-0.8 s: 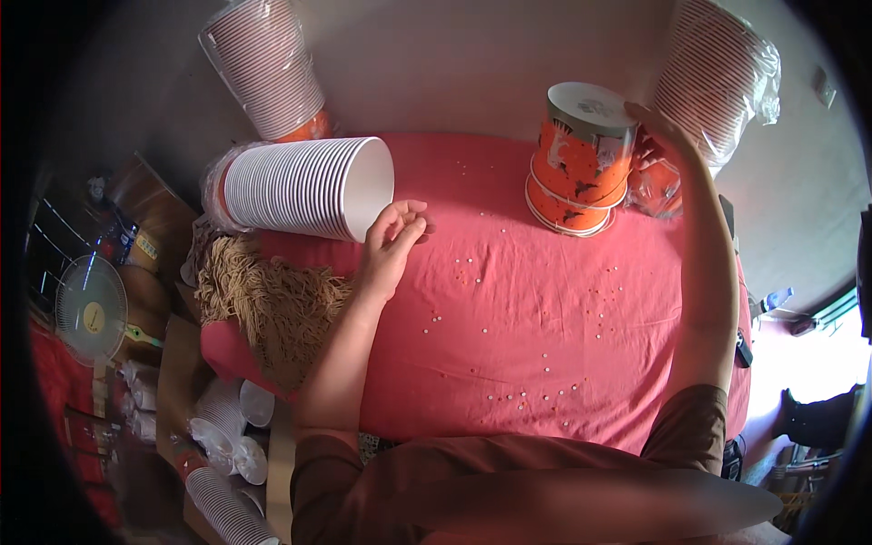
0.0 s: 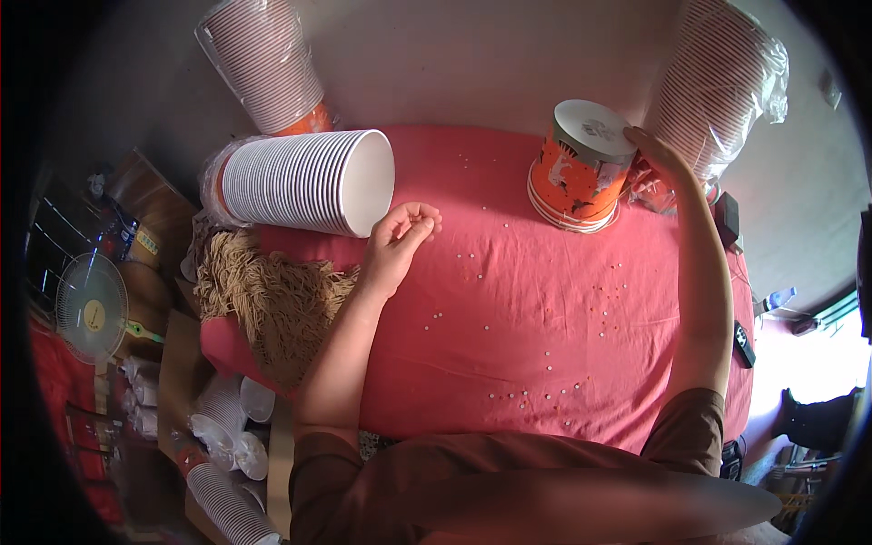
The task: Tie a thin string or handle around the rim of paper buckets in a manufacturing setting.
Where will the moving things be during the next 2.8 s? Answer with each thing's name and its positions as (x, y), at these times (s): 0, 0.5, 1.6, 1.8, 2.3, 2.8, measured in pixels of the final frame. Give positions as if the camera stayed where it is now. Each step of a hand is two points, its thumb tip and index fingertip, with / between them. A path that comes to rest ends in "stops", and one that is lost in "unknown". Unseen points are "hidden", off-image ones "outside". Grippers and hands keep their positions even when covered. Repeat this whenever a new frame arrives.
orange paper bucket with white interior: (365, 183) (365, 183) (365, 183) (365, 183) (364, 180) (388, 184)
left hand: (429, 220)/(436, 217) (433, 221)/(439, 219) (352, 193)/(345, 173) (338, 188)/(328, 162) stops
right hand: (627, 127)/(620, 143) (626, 130)/(619, 152) (609, 121)/(614, 116) (491, 181)/(492, 162) (341, 179)/(336, 188) (413, 204)/(414, 209)

